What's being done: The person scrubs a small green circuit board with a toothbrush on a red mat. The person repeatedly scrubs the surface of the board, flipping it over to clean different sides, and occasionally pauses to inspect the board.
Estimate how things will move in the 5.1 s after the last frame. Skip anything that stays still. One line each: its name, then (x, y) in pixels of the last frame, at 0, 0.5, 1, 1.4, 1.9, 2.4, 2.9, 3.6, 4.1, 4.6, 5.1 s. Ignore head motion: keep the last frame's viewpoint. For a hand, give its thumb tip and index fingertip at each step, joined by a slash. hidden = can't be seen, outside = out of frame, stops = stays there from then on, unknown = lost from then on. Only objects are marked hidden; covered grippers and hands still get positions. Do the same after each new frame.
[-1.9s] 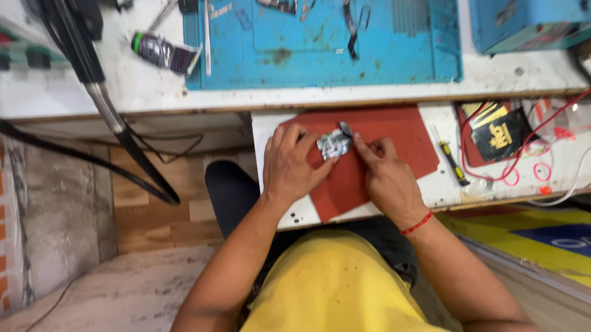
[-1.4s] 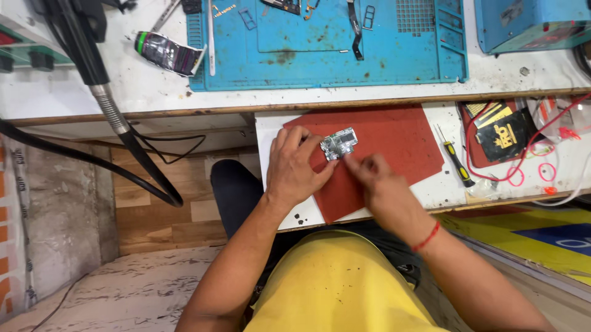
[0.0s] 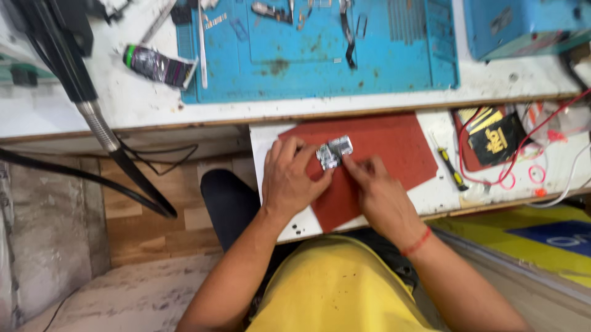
toothbrush: (341, 155) (348, 144) (338, 158) (349, 148) (329, 158) (331, 159) (346, 148) (347, 145) (338, 157) (326, 160) (321, 157)
left hand: (329, 171)/(318, 149) (328, 171)/(316, 150) (328, 169)/(317, 147) (330, 173)/(316, 148) (328, 172)/(312, 145) (327, 176)/(311, 141) (327, 181)/(311, 160) (330, 180)/(314, 157) (329, 177)/(313, 154) (323, 172)/(308, 151) (318, 170)/(303, 148)
right hand: (366, 183)/(345, 158) (370, 174)/(353, 148) (367, 184)/(342, 158) (374, 170)/(348, 147) (360, 178)/(332, 156) (360, 191)/(338, 160) (369, 183)/(351, 150) (372, 179)/(352, 149) (366, 186)/(341, 158) (351, 186)/(328, 161) (352, 183)/(324, 154)

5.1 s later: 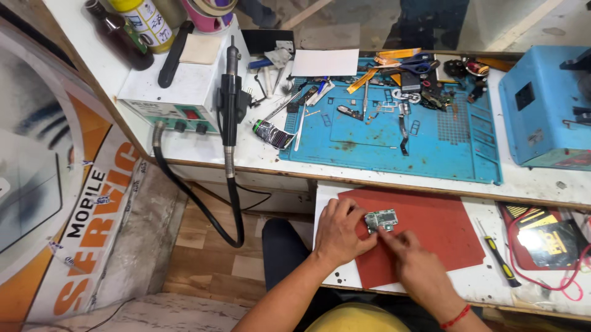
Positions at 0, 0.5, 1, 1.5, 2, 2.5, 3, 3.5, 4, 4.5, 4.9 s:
small green circuit board: (380, 220) (379, 221) (394, 227) (393, 230) (393, 228) (388, 228) stops
toothbrush: (378, 228) (382, 226) (397, 237) (393, 237) (397, 239) (400, 225) (403, 218) (398, 218) (398, 218) (398, 231) (395, 222)
left hand: (374, 235)/(364, 213) (373, 237)/(363, 216) (387, 243)/(377, 223) (385, 244)/(376, 223) (384, 243)/(375, 222) (382, 243)/(372, 222) stops
right hand: (403, 257)/(380, 226) (403, 252)/(386, 227) (416, 261)/(399, 233) (415, 265)/(397, 233) (413, 263)/(396, 229) (417, 266)/(401, 232) (421, 257)/(402, 229) (416, 251)/(400, 224) (419, 255)/(402, 225) (421, 259)/(405, 227) (414, 257)/(395, 230)

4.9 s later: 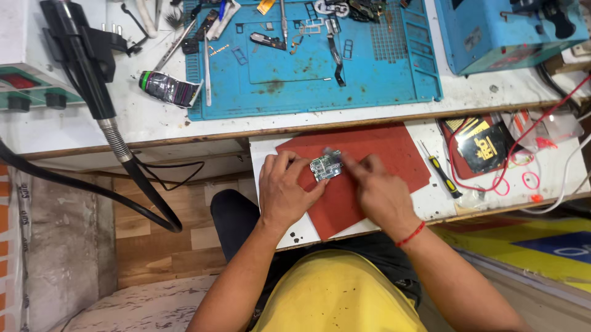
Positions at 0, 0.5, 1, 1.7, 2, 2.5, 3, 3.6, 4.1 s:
toothbrush: (336, 155) (342, 157) (340, 150) (333, 176) (331, 172) (328, 173) (332, 172) (333, 168) (327, 178)
right hand: (360, 186)/(338, 163) (365, 189)/(343, 163) (364, 184)/(344, 159) (357, 201)/(337, 169) (358, 197)/(339, 168) (361, 193)/(337, 165) (357, 191)/(333, 166) (360, 186)/(339, 161) (359, 196)/(336, 172)

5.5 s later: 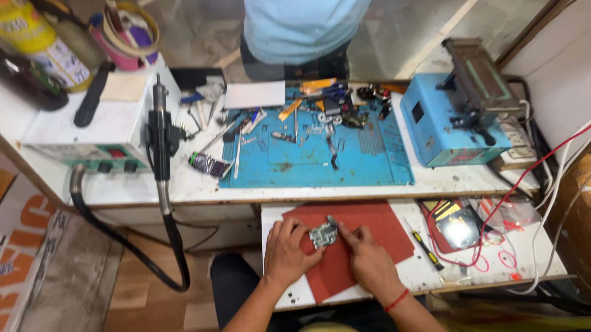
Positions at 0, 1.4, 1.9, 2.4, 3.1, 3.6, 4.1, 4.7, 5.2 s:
toothbrush: (335, 224) (328, 241) (327, 236) (331, 232) (327, 238) (324, 242) (315, 238) (327, 234) (331, 235)
right hand: (353, 256)/(335, 230) (348, 262)/(333, 244) (345, 261)/(331, 239) (352, 261)/(334, 236) (421, 191)/(406, 181) (345, 264)/(327, 235) (343, 258)/(323, 233) (348, 264)/(328, 240) (352, 268)/(335, 243)

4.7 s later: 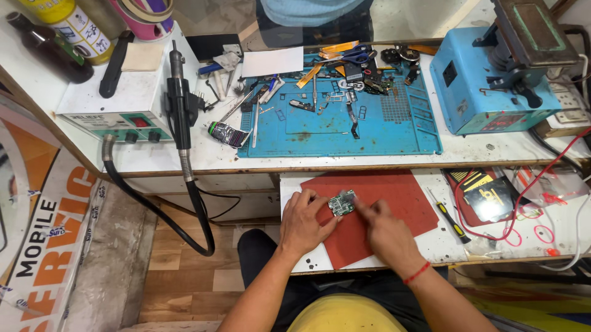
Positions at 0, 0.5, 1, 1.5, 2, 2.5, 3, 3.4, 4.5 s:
small green circuit board: (343, 204) (346, 209) (348, 209) (350, 209) (346, 213) (345, 192) (347, 191) (350, 194) (348, 198)
toothbrush: (351, 198) (355, 200) (356, 195) (353, 208) (357, 205) (299, 237) (365, 182) (355, 199) (345, 201)
left hand: (338, 220)/(328, 200) (341, 222)/(330, 203) (340, 221)/(329, 201) (342, 222)/(330, 199) (338, 225)/(328, 205) (339, 209)/(329, 189) (341, 205)/(329, 187) (342, 207)/(333, 187) (340, 212)/(330, 193)
right hand: (372, 228)/(352, 204) (377, 232)/(359, 207) (373, 225)/(355, 203) (375, 228)/(354, 208) (376, 228)/(361, 206) (336, 249)/(313, 234) (381, 217)/(366, 189) (379, 217)/(359, 193) (372, 221)/(352, 199)

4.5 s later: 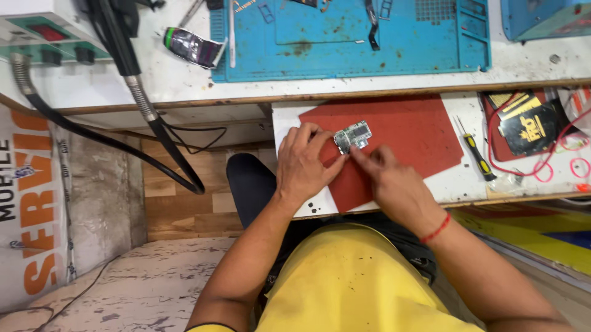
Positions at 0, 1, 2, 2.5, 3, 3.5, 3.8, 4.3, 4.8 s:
toothbrush: (349, 145) (349, 148) (347, 142) (353, 143) (345, 150) (357, 153) (365, 130) (354, 155) (355, 146)
right hand: (381, 169)/(358, 142) (379, 172)/(357, 141) (381, 163)/(361, 134) (384, 169)/(359, 136) (375, 177)/(353, 147) (385, 175)/(362, 146) (384, 176)/(363, 146) (381, 182)/(361, 153) (381, 177)/(359, 149)

